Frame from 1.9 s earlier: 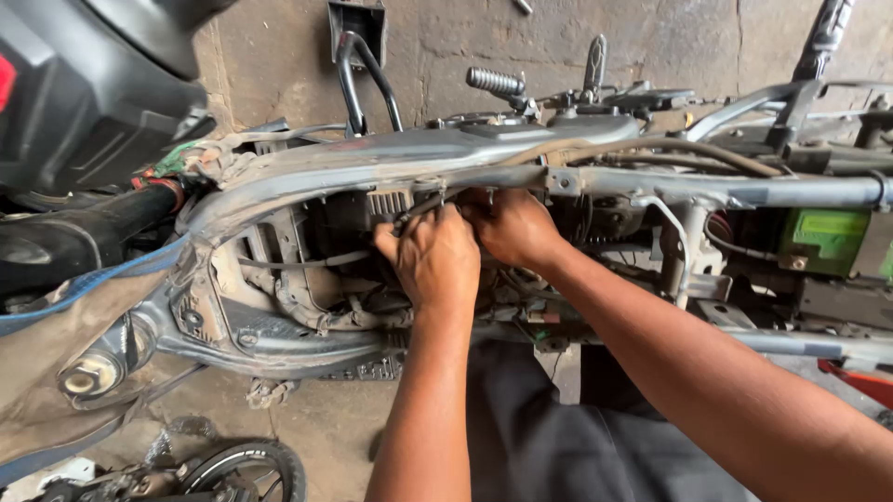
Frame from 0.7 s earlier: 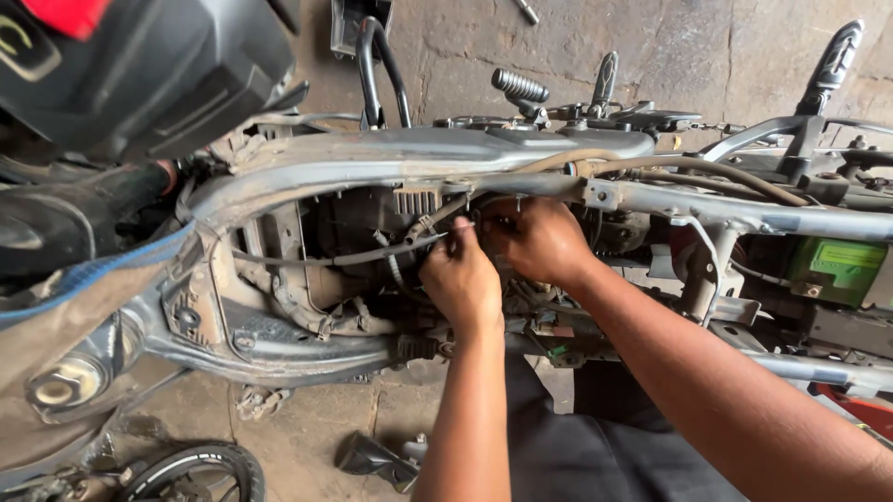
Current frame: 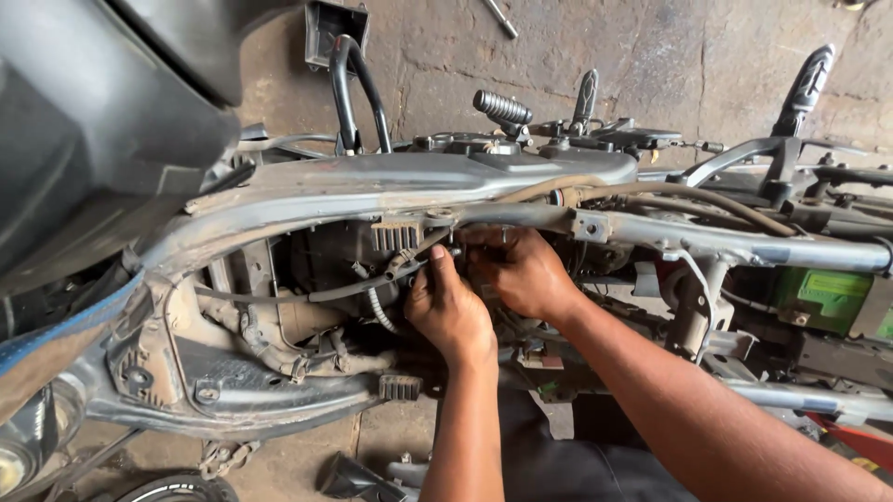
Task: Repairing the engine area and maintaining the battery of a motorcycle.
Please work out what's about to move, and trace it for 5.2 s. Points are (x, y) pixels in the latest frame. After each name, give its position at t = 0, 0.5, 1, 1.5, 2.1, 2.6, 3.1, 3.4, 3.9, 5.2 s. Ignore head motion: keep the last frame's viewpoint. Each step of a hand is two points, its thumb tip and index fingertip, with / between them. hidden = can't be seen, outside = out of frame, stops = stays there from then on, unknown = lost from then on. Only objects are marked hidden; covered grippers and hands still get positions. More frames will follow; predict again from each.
grey throttle cable: (329, 294) (327, 300) (330, 290) (338, 293) (331, 306) (341, 327) (345, 305) (347, 300) stops
left hand: (436, 252)/(455, 252) (434, 246)/(450, 248) (447, 239)/(461, 248) (456, 239)/(461, 240) (448, 242)/(457, 244) (439, 257)/(448, 254) (449, 245)/(460, 249) (458, 243)/(462, 239) (496, 258)/(487, 243) (494, 245)/(481, 251)
right hand: (474, 254)/(459, 239) (471, 261)/(459, 242) (477, 239)/(467, 227) (532, 257)/(531, 244) (510, 252)/(512, 244) (479, 267)/(503, 232) (497, 250)/(503, 246) (497, 258)/(512, 247) (528, 284)/(539, 285) (523, 315)/(505, 251)

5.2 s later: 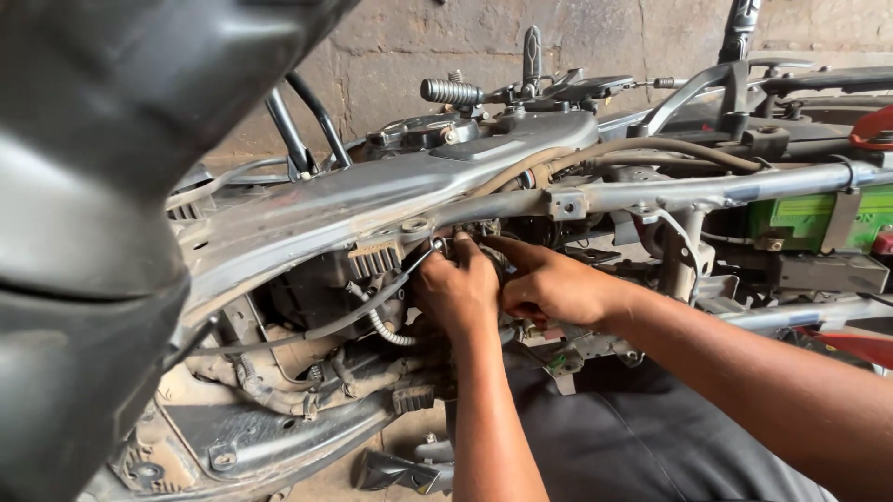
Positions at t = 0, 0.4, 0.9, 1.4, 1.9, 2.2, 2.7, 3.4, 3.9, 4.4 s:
left hand: (465, 234)/(453, 242) (464, 235)/(457, 237) (469, 256)/(437, 253) (455, 256)/(443, 257) (459, 238)/(442, 259) (463, 236)/(444, 261) (466, 235)/(449, 251) (469, 243)/(452, 259) (476, 247)/(455, 247) (488, 274)/(463, 264)
right hand: (508, 306)/(478, 239) (508, 307)/(487, 235) (511, 295)/(481, 239) (499, 302)/(463, 240) (496, 307)/(463, 241) (496, 304)/(469, 238) (491, 307)/(468, 242) (486, 296)/(471, 239) stops

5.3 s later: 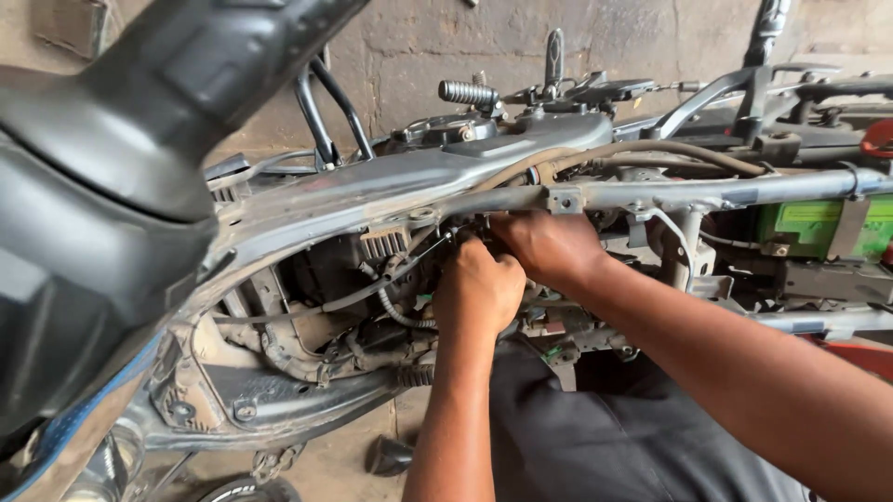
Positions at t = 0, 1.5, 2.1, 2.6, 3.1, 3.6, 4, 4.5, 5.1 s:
grey throttle cable: (343, 301) (348, 301) (347, 300) (375, 289) hidden hidden hidden hidden (402, 259)
left hand: (504, 258)/(490, 260) (505, 263)/(500, 264) (502, 259)/(492, 259) (499, 260)/(485, 256) (492, 261)/(482, 252) (493, 260)/(482, 251) (493, 254)/(478, 246) (493, 254)/(485, 253) (493, 250)/(489, 254)

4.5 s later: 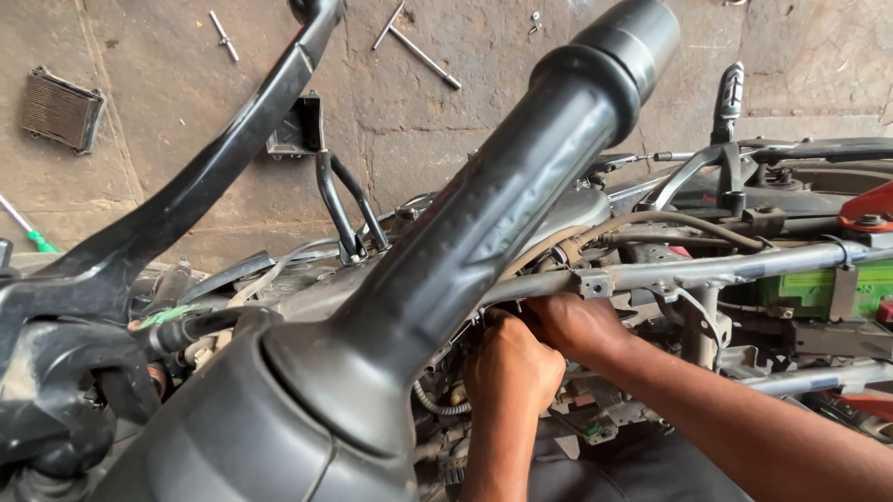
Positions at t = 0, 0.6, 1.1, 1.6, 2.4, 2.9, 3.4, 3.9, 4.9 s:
grey throttle cable: hidden (440, 357) (381, 398) (387, 394) (385, 385) (389, 390) (394, 393) (399, 392) (401, 390)
left hand: (535, 348)/(522, 344) (536, 345)/(528, 346) (547, 353)/(537, 339) (546, 353)/(533, 336) (536, 349)/(522, 343) (540, 352)/(527, 343) (551, 352)/(523, 334) (556, 350)/(529, 336) (558, 348)/(533, 340)
right hand: (530, 323)/(529, 308) (534, 313)/(534, 305) (532, 322)/(528, 299) (543, 309)/(529, 292) (546, 305)/(538, 286) (541, 304)/(540, 281) (536, 297)/(534, 279) (536, 301)/(528, 285) (532, 303)/(532, 293)

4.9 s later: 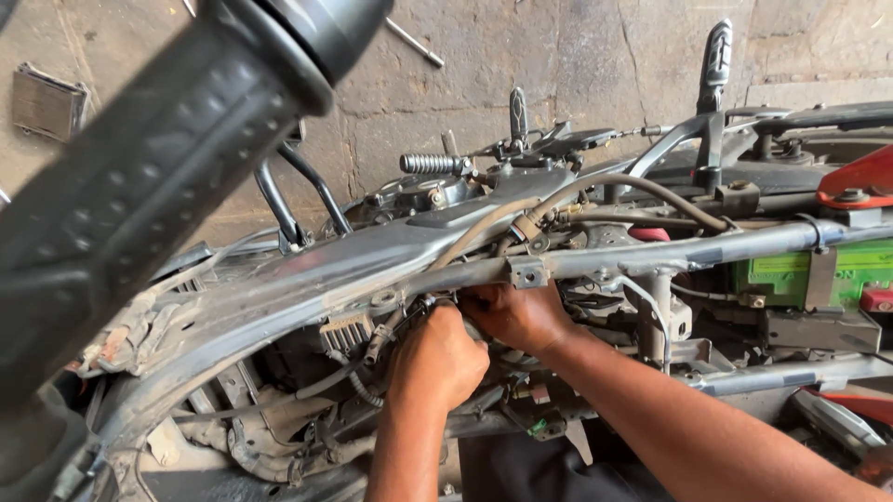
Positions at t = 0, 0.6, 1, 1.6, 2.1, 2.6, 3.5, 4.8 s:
grey throttle cable: (315, 389) (313, 390) (324, 383) (320, 382) (311, 372) (293, 472) (314, 484) (331, 476)
left hand: (477, 348)/(459, 339) (468, 349)/(460, 343) (470, 350)/(459, 323) (423, 350)/(436, 326) (395, 311)/(406, 300) (362, 486)/outside (406, 483)/(394, 449) (403, 301)/(409, 294)
right hand: (463, 301)/(463, 290) (483, 333)/(489, 320) (479, 313)/(477, 292) (459, 337)/(456, 307) (433, 296)/(427, 285) (449, 348)/(449, 324) (426, 450)/(403, 411) (444, 327)/(417, 308)

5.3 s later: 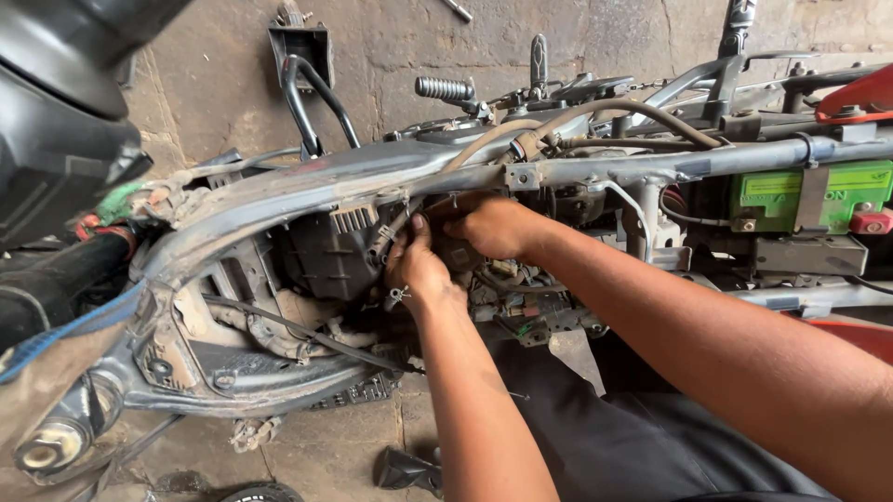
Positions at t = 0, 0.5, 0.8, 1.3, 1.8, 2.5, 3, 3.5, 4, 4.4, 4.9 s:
left hand: (415, 213)/(415, 208) (416, 216)/(421, 208) (417, 220)/(422, 210) (456, 235)/(419, 234) (399, 390)/(473, 297) outside outside (446, 87)/(445, 85) (437, 112)/(438, 111) (455, 124)/(458, 124) (489, 137)/(495, 140)
right hand: (451, 231)/(437, 221) (449, 229)/(443, 219) (448, 230)/(436, 224) (466, 231)/(461, 224) (505, 466)/(457, 355) (464, 272)/(472, 270) (450, 268)/(460, 264) (429, 269)/(429, 273) (425, 259)/(423, 254) (462, 221)/(435, 211) (512, 210)/(514, 205)

